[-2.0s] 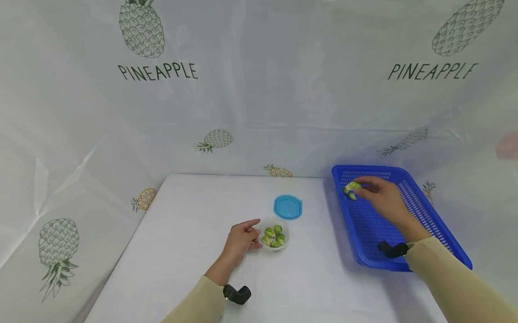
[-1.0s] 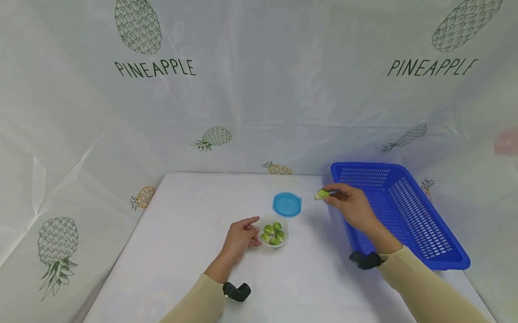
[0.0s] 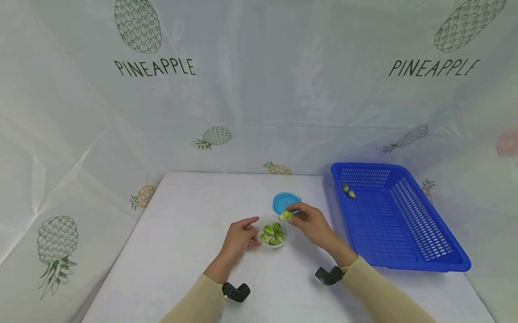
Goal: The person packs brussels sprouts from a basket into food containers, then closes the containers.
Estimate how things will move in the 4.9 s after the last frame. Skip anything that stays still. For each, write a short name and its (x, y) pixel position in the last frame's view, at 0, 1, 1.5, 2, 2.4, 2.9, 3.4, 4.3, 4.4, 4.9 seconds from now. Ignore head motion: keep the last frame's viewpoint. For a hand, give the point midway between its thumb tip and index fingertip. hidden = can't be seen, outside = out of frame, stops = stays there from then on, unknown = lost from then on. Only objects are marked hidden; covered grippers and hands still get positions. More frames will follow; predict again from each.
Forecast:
halved brussels sprout: (286, 215) (276, 228) (274, 232) stops
right hand: (288, 217) (278, 229) (276, 232) (279, 228) (282, 224) (314, 189) (349, 173) (352, 191) (352, 192) (352, 196)

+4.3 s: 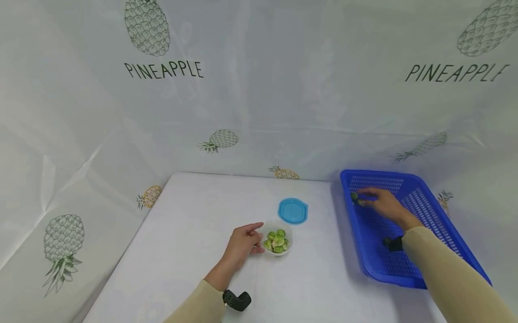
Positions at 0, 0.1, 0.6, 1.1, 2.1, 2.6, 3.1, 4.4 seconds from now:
halved brussels sprout: (359, 202) (359, 202) (359, 202) (365, 210) (371, 206) (372, 200) (371, 198) (338, 203)
right hand: (362, 199) (363, 200) (362, 204) (372, 212) (376, 207) (377, 200) (378, 198) (344, 203)

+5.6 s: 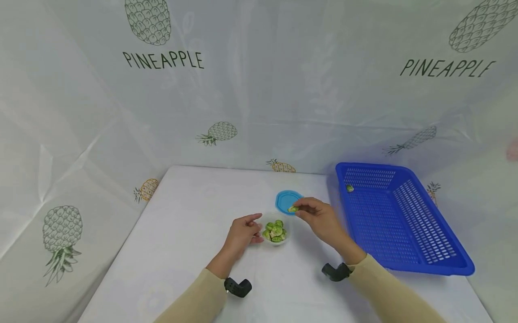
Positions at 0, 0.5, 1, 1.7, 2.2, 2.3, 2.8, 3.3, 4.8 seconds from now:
halved brussels sprout: (293, 209) (276, 218) (272, 219) (271, 226) stops
right hand: (297, 212) (278, 220) (272, 220) (273, 216) (278, 210) (282, 207) (312, 182) (348, 168) (354, 186)

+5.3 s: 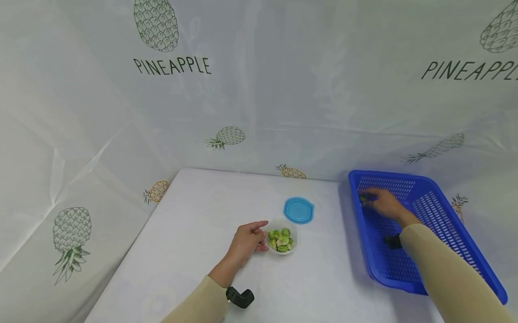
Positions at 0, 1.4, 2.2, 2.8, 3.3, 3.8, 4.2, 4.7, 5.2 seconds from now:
halved brussels sprout: (363, 199) (379, 201) (382, 195) (373, 194) (361, 194) (344, 196) (327, 199) (304, 212) (288, 221)
right hand: (366, 200) (381, 203) (387, 195) (379, 194) (367, 195) (350, 198) (332, 202) (307, 216) (290, 225)

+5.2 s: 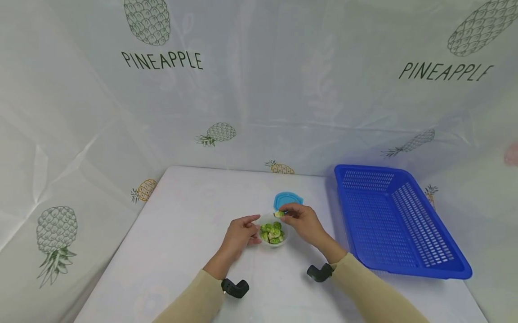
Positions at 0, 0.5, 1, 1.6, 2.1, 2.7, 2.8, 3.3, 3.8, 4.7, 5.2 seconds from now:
halved brussels sprout: (279, 214) (275, 217) (271, 221) stops
right hand: (281, 217) (277, 219) (274, 219) (277, 216) (282, 212) (335, 182) (344, 180) (356, 186) (355, 190) (351, 201) (359, 200)

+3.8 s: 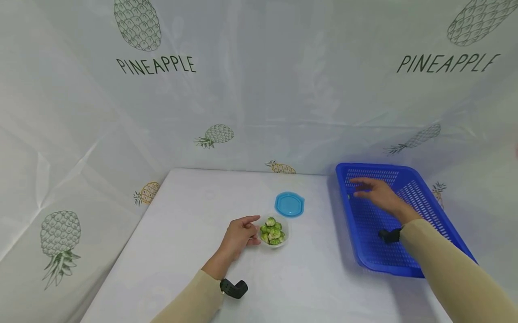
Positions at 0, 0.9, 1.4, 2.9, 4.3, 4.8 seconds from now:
halved brussels sprout: (349, 196) (353, 200) (359, 197) (344, 192) (277, 228) (272, 231)
right hand: (356, 189) (353, 201) (362, 199) (349, 193) (278, 229) (271, 233)

